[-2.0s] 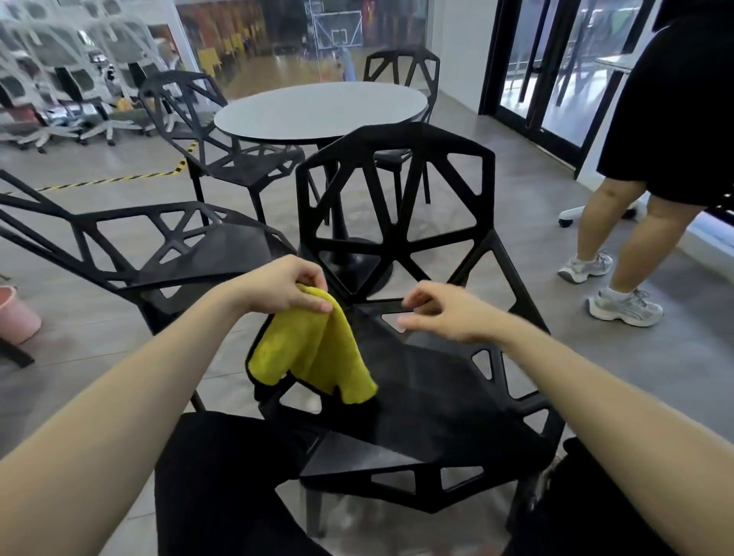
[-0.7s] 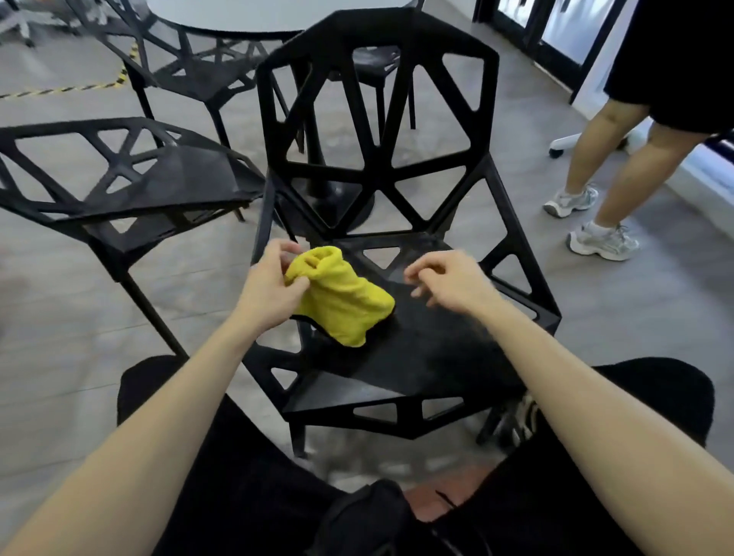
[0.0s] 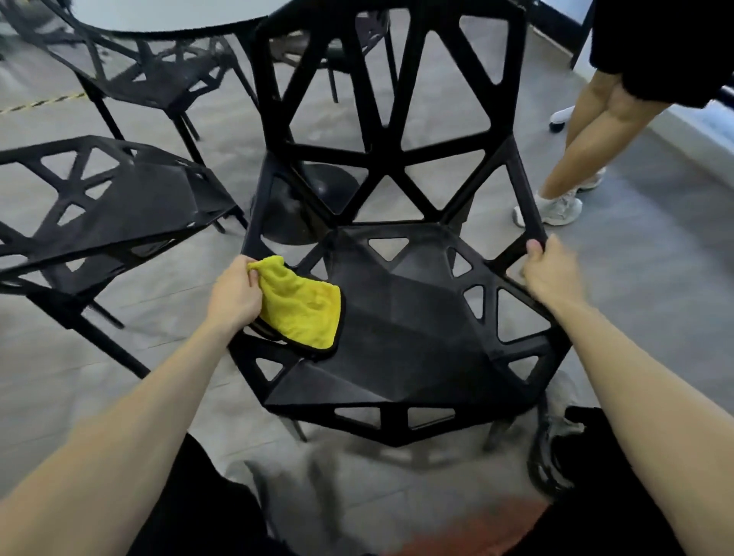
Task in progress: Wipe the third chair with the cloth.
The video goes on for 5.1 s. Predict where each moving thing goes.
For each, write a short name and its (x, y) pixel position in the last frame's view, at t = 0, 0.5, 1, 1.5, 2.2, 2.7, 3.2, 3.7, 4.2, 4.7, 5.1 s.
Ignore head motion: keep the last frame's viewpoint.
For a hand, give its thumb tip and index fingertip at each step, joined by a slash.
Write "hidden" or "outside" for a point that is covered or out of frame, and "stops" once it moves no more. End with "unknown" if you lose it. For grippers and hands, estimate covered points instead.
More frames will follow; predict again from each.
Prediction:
yellow cloth with black trim: (298, 305) (355, 218) (371, 167) (433, 152) outside outside outside (426, 177) (436, 177) outside outside
black lattice chair: (390, 252) (443, 206) (452, 166) (456, 175) (520, 227) (482, 249) (486, 219) (415, 195) (396, 197) (402, 215) (402, 215)
left hand: (251, 269)/(255, 269) (327, 179)/(322, 185) (318, 128)/(306, 142) (380, 142)/(357, 134) outside outside (695, 214)/(690, 231) (501, 134)/(480, 153) (424, 136)/(412, 153) outside outside
right hand: (534, 241)/(540, 256) (577, 238)/(576, 260) (548, 59)/(544, 68) (636, 74)/(598, 72) outside/(708, 47) (671, 43)/(625, 76) outside/(707, 98) (621, 30)/(581, 71) (562, 25)/(539, 73) outside outside

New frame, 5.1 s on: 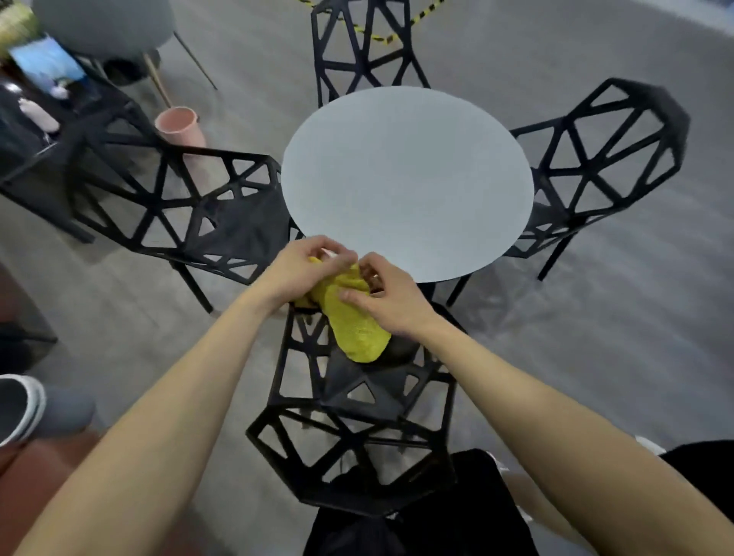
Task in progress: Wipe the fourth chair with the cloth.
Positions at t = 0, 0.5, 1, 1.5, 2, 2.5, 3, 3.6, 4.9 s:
yellow cloth with black trim: (353, 315) (452, 214) (577, 145) (673, 120) (663, 148) (705, 132) (724, 106) (724, 94) (679, 43)
black lattice chair: (573, 189) (573, 189) (573, 189) (573, 189) (557, 186) (592, 176) (615, 161) (620, 161) (628, 147)
left hand: (358, 258)/(350, 260) (430, 213)/(436, 197) (543, 132)/(563, 122) (674, 97)/(672, 91) (627, 130)/(610, 136) (664, 111)/(641, 122) (683, 88)/(667, 95) (656, 55)/(639, 63) (649, 44)/(636, 59)
right hand: (339, 294)/(352, 280) (470, 219)/(464, 192) (599, 138)/(607, 139) (682, 123)/(686, 133) (673, 142)/(684, 149) (703, 129)/(712, 134) (725, 102)/(731, 108) (730, 86)/outside (663, 52)/(670, 42)

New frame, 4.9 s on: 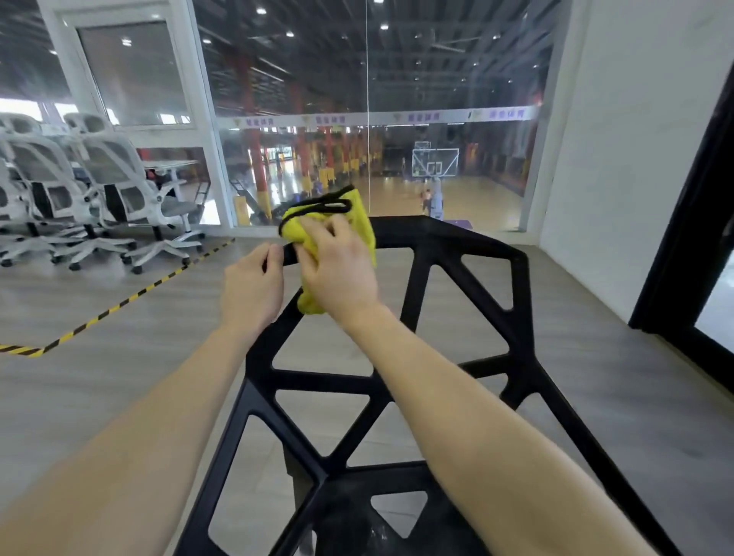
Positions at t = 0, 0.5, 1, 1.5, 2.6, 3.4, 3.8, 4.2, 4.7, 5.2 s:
yellow cloth with black trim: (333, 227) (325, 226) (365, 315) (379, 342) (316, 273) (306, 295) (275, 309) (260, 327) (274, 382) (290, 381)
left hand: (275, 243)/(277, 276) (279, 243)/(285, 274) (278, 245)/(291, 268) (280, 244)/(291, 267) (257, 360)/(269, 375) (257, 412)/(259, 356) (259, 419)/(268, 374) (267, 445)/(272, 387) (260, 444)/(269, 397) (261, 441)/(269, 389)
right hand: (315, 249)/(315, 230) (302, 253)/(304, 230) (362, 338)/(349, 324) (383, 359)/(369, 335) (302, 277)/(294, 247) (320, 305)/(281, 278) (274, 319)/(276, 287) (274, 342)/(253, 316) (273, 396)/(258, 367) (312, 391)/(289, 366)

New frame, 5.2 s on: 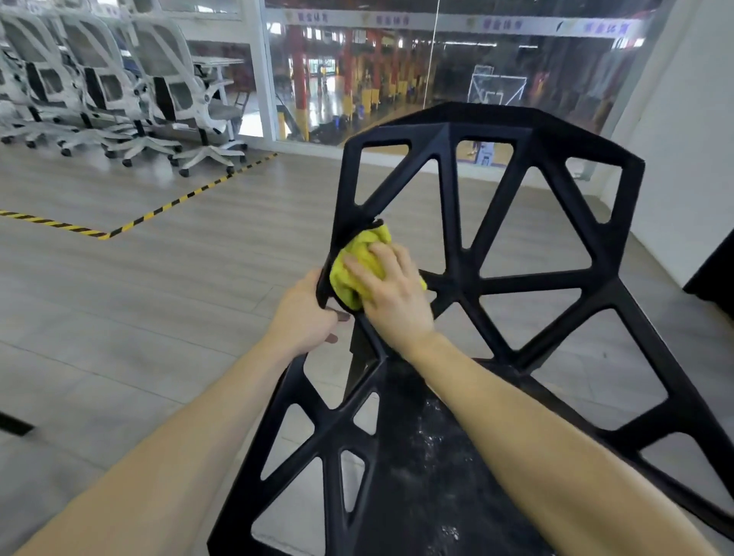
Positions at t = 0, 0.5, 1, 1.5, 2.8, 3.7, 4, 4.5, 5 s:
yellow cloth with black trim: (361, 265) (354, 263) (443, 195) (456, 320) (496, 184) (565, 231) (516, 136) (614, 233) (596, 200)
left hand: (330, 313)/(339, 272) (330, 312)/(339, 272) (326, 314)/(336, 273) (353, 310)/(376, 256) (419, 260)/(399, 277) (431, 260)/(409, 280) (431, 260)/(408, 281) (436, 260)/(409, 281) (429, 261)/(407, 282)
right hand: (381, 277)/(362, 252) (370, 274)/(347, 259) (456, 225)/(443, 186) (472, 341)/(444, 310) (513, 207)/(502, 176) (580, 247)/(561, 220) (533, 150)/(521, 124) (620, 248)/(618, 217) (615, 231)/(608, 195)

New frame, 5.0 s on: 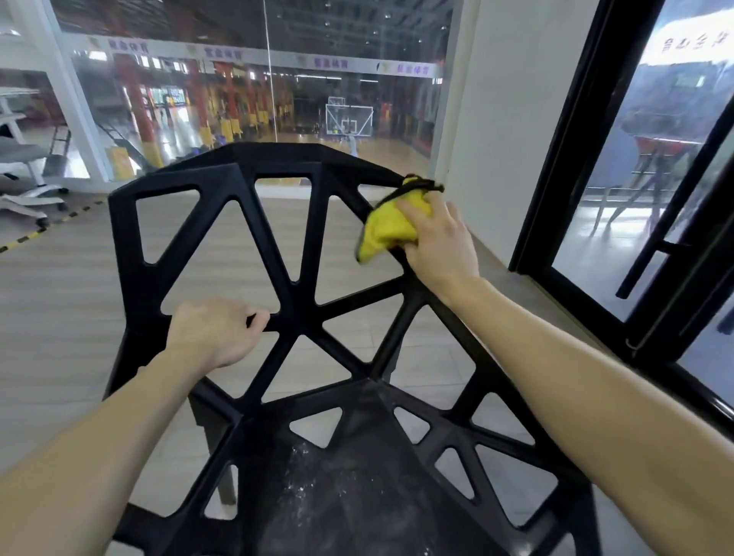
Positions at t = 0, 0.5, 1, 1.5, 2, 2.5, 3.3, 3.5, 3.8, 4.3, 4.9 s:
yellow cloth with black trim: (393, 220) (349, 305) (407, 290) (416, 324) (387, 353) (361, 390) (352, 356) (286, 321) (309, 312) (248, 410) (201, 363)
left hand: (260, 302)/(243, 329) (265, 302)/(243, 329) (261, 303)/(243, 330) (259, 306)/(241, 333) (259, 305)/(236, 334) (262, 306)/(243, 330) (239, 343)/(246, 325) (176, 372)/(203, 322) (168, 396)/(200, 324) (142, 368)/(128, 331) (141, 420)/(131, 356)
right hand: (413, 245)/(402, 214) (361, 336)/(359, 292) (417, 324)/(415, 288) (426, 335)/(418, 325) (407, 375)/(399, 363) (386, 409)/(361, 386) (366, 360)/(344, 343) (309, 353)/(299, 338) (325, 338)/(312, 313) (226, 444)/(240, 400) (216, 366)/(199, 356)

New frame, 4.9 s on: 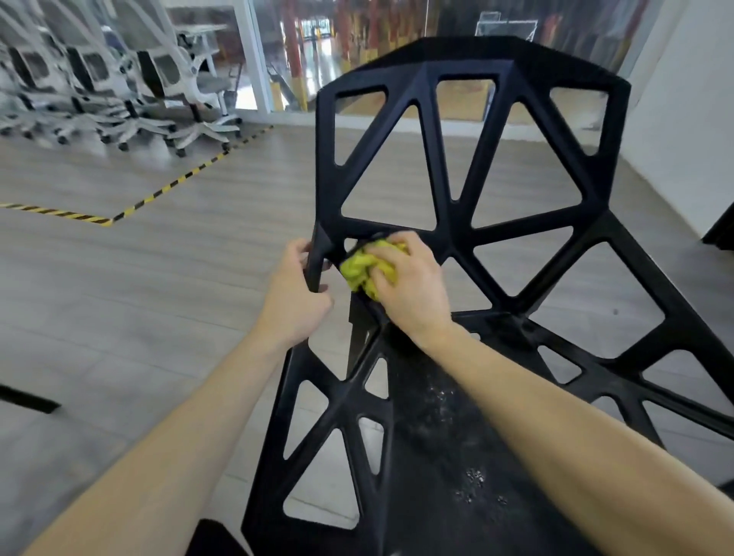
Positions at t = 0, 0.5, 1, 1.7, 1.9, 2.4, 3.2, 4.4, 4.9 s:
yellow cloth with black trim: (369, 265) (337, 210) (346, 218) (380, 290) (350, 202) (320, 257) (321, 321) (711, 327) (626, 318)
left hand: (322, 300)/(319, 247) (329, 295)/(331, 238) (326, 317)/(323, 271) (330, 316)/(324, 268) (328, 318)/(326, 273) (320, 362)/(313, 340) (304, 351)/(309, 336) (677, 283)/(660, 281) (542, 202)/(519, 177)
right hand: (381, 270)/(368, 259) (350, 217)/(343, 198) (342, 225)/(338, 210) (365, 283)/(374, 271) (340, 202)/(345, 194) (304, 256)/(311, 244) (305, 326)/(309, 308) outside (631, 305)/(650, 312)

